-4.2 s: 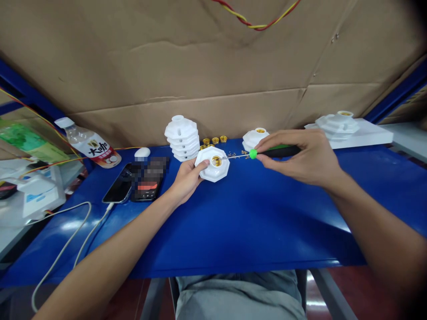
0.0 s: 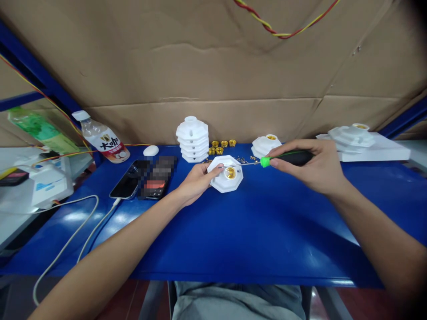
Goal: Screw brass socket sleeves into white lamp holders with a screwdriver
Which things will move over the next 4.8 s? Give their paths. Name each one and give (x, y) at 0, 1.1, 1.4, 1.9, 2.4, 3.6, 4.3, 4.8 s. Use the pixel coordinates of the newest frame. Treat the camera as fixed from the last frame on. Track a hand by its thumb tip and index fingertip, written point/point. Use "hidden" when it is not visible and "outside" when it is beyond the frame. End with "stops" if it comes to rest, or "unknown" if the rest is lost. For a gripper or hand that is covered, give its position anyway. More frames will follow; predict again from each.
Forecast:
green and black screwdriver: (272, 161) (274, 160) (274, 159) (274, 159) (288, 156) (276, 164) (275, 165) (272, 166)
left hand: (226, 167)/(228, 168) (221, 159)/(227, 166) (222, 159)/(227, 166) (222, 160)/(226, 165) (222, 164)/(225, 164) stops
right hand: (268, 161)/(271, 156) (270, 161)/(272, 156) (271, 160)/(272, 155) (270, 160)/(273, 155) (282, 157)/(285, 151) (273, 168)/(270, 166) stops

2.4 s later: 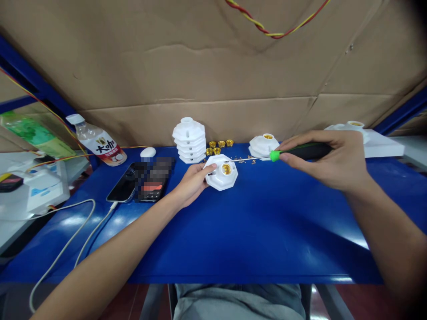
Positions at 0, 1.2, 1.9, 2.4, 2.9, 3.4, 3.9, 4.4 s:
green and black screwdriver: (284, 155) (272, 163) (271, 164) (269, 166) (257, 168) (251, 157) (255, 157) (257, 156)
right hand: (278, 156)/(281, 150) (269, 168)/(266, 165) (268, 167)/(267, 166) (268, 168)/(265, 167) (259, 173)/(253, 165) (249, 162)/(249, 149) (252, 160)/(254, 145) (252, 161)/(257, 144)

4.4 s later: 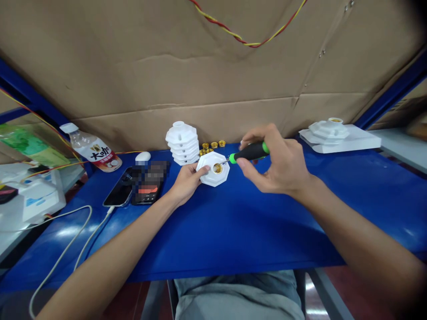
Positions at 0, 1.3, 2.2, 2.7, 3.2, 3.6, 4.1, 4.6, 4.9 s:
green and black screwdriver: (242, 155) (244, 161) (247, 168) (242, 168) (245, 164) (241, 165) (241, 159) (250, 161) (244, 165)
right hand: (239, 159)/(241, 143) (244, 165)/(242, 155) (247, 172)/(247, 169) (245, 172)/(242, 174) (245, 168)/(246, 166) (246, 173)/(239, 168) (236, 159)/(244, 153) (249, 159)/(251, 156) (244, 164)/(245, 163)

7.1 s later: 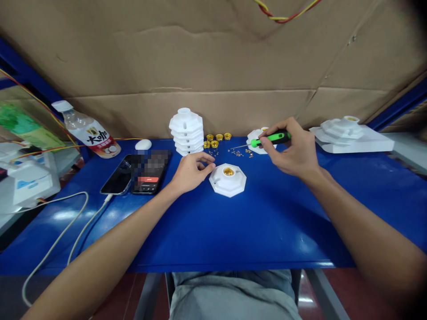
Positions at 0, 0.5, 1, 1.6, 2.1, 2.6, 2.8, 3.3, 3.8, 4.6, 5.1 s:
green and black screwdriver: (262, 141) (268, 137) (292, 124) (287, 126) (270, 138) (266, 141) (270, 138) (274, 134) (272, 136) stops
small metal screw: hidden hidden hidden hidden hidden (228, 150) (227, 147) (227, 143) (227, 145) (224, 139) (223, 139)
left hand: (216, 166)/(215, 162) (230, 154)/(230, 147) (241, 142)/(248, 140) (238, 148)/(242, 150) (226, 152)/(229, 145) (228, 151)/(231, 150) (229, 148)/(229, 148) (228, 143)/(228, 143) (228, 144)/(229, 143) (225, 141)/(223, 138) (225, 146)/(223, 137)
right hand: (261, 141)/(267, 135) (266, 135)/(274, 131) (294, 118)/(301, 115) (288, 122)/(296, 115) (270, 134)/(277, 130) (265, 139)/(274, 133) (270, 133)/(282, 129) (275, 128)/(288, 125) (273, 130)/(286, 128) (266, 134)/(286, 130) (265, 136)/(283, 131)

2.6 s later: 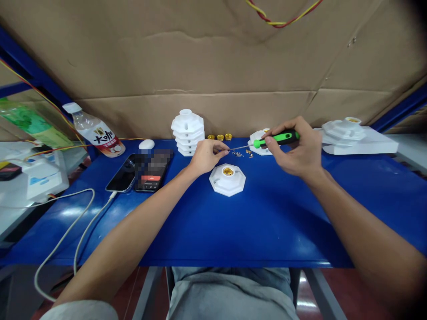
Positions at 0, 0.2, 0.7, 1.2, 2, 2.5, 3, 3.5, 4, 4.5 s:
green and black screwdriver: (264, 142) (268, 140) (272, 135) (270, 137) (270, 135) (268, 136) (264, 141) (261, 150) (255, 149) (240, 171)
small metal screw: (228, 150) (227, 147) (227, 144) (227, 146) (224, 140) (224, 140) (221, 143) (222, 147) (225, 126) (206, 160)
left hand: (228, 152)/(231, 151) (229, 149)/(229, 148) (228, 144)/(228, 144) (228, 145)/(229, 144) (225, 141)/(223, 139) (225, 147)/(223, 138) (223, 145)/(222, 142) (223, 150)/(224, 145) (212, 158)/(217, 156) (207, 160)/(210, 164)
right hand: (263, 140)/(273, 134) (268, 135)/(280, 131) (273, 129)/(286, 127) (271, 132)/(284, 130) (264, 135)/(284, 131) (263, 137)/(281, 133) (258, 147)/(268, 138) (259, 155)/(256, 149) (252, 158)/(249, 152) (231, 177)/(228, 177)

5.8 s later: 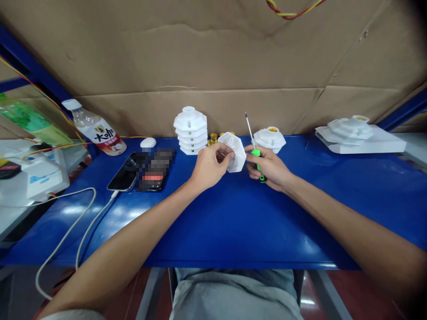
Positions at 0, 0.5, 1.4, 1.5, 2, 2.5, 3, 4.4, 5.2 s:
white octagonal lamp holder with brass socket: (231, 153) (235, 145) (223, 144) (222, 143) (224, 142) (224, 142) (219, 143) (222, 149) (220, 148)
green and black screwdriver: (256, 153) (259, 150) (282, 145) (278, 145) (269, 149) (266, 151) (257, 156) (255, 157) (253, 155)
small metal screw: (246, 114) (252, 110) (231, 142) (230, 143) hidden hidden hidden hidden hidden
left hand: (233, 155)/(232, 155) (230, 144)/(239, 156) (220, 143)/(224, 144) (219, 144)/(224, 144) (222, 146)/(224, 144) (225, 147)/(225, 145) (223, 148)/(221, 147) (223, 152)/(223, 150) (223, 152)/(222, 152)
right hand: (238, 156)/(242, 157) (241, 149)/(243, 155) (279, 147)/(274, 143) (275, 150)/(268, 146) (269, 152)/(264, 151) (266, 155)/(259, 154) (258, 159)/(251, 152) (255, 164)/(259, 148) (253, 161)/(259, 147)

